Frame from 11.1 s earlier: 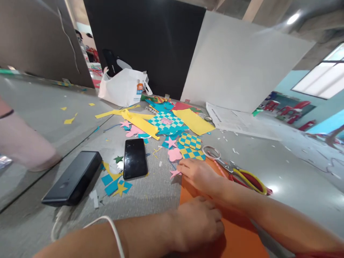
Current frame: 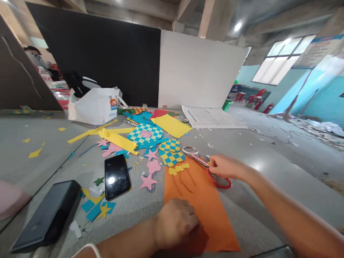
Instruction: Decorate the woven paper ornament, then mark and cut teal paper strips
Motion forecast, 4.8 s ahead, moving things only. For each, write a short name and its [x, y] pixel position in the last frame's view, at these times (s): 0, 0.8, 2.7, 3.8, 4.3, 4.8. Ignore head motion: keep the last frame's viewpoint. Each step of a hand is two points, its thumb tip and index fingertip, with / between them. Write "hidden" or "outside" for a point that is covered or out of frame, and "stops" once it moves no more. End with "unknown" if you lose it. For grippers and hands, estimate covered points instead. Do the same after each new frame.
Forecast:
wide yellow paper strip with cutouts: [119, 140] [118, 143] [201, 147] [205, 150] [205, 151] [209, 148]
pink pencil: hidden hidden [216, 138] [233, 147] [234, 146] [238, 151]
narrow teal paper strip: hidden hidden [147, 145] [155, 143] [160, 128] [140, 141]
left hand: [204, 228]/[192, 229] [202, 232]/[192, 230] [205, 230]/[191, 229] [140, 149]/[141, 146] [144, 138]/[142, 142] [136, 144]/[132, 142]
right hand: [213, 168]/[215, 170] [131, 145]/[135, 143] [218, 149]/[219, 150] [222, 151]/[226, 148] [224, 151]/[230, 148] [229, 151]/[233, 148]

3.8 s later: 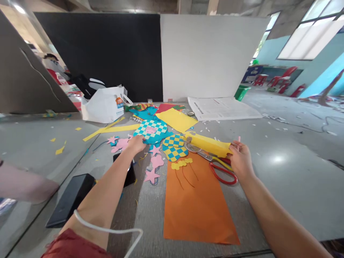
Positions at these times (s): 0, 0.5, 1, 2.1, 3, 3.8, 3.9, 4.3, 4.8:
large green and teal woven ornament: [151, 130] [151, 130] [151, 130] [148, 129] [126, 135] stops
wide yellow paper strip with cutouts: [209, 145] [208, 145] [213, 142] [212, 140] [211, 140] [208, 138] [208, 138] [183, 122] [171, 131]
pink pencil: [239, 142] [239, 140] [244, 146] [242, 144] [242, 143] hidden hidden hidden [199, 122]
narrow teal paper strip: [157, 138] [160, 124] [142, 137] [123, 151] stops
wide teal paper strip: hidden hidden hidden hidden [153, 124] [192, 196] [193, 198] [171, 195] [163, 196]
left hand: [144, 144]/[146, 141] [146, 134]/[144, 138] [140, 140]/[137, 138] [163, 134]/[169, 128] [153, 126]/[153, 126] [199, 194]/[204, 197] [195, 194]/[202, 194] [176, 189]/[183, 180] [171, 189]/[176, 189]
right hand: [227, 146]/[233, 142] [229, 146]/[236, 142] [235, 145]/[240, 142] [232, 143]/[238, 142] [232, 144]/[238, 141] unknown

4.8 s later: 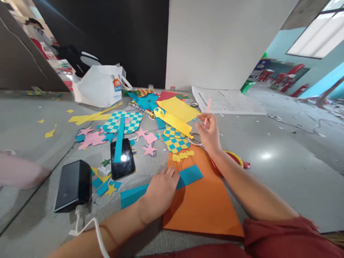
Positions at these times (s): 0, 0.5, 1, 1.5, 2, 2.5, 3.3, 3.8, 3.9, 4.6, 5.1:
pink pencil: [207, 113] [194, 168] [197, 167] [195, 169] [198, 169] [204, 167] [215, 167] [213, 167] [213, 168] [213, 168] [215, 166]
wide teal paper strip: [162, 186] [159, 187] stops
left hand: [170, 181]/[175, 180] [169, 180]/[175, 181] [166, 179]/[172, 180] [180, 187]/[185, 179] stops
right hand: [196, 124]/[200, 119] [194, 170]/[184, 164] [191, 167]/[188, 165] [188, 171]/[187, 170] [193, 167]/[187, 161] [195, 164]/[190, 154] [198, 162]/[190, 161] [192, 163]/[187, 164] [192, 163]/[187, 165] [191, 163]/[187, 165] [192, 161]/[190, 164]

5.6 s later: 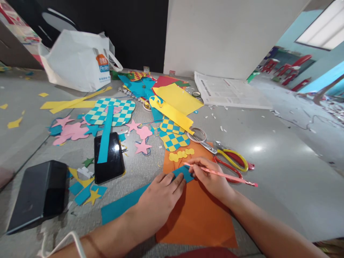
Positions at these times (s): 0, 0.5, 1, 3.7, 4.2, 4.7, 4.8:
pink pencil: [220, 174] [227, 169] [225, 165] hidden hidden [291, 158] [278, 187]
left hand: [175, 195]/[185, 181] [174, 194]/[184, 181] [174, 194]/[184, 181] [179, 197]/[186, 183] [178, 199]/[186, 183] [178, 202]/[185, 183] [176, 198]/[186, 183]
right hand: [193, 165]/[187, 165] [196, 162]/[192, 164] [197, 164]/[197, 168] unknown

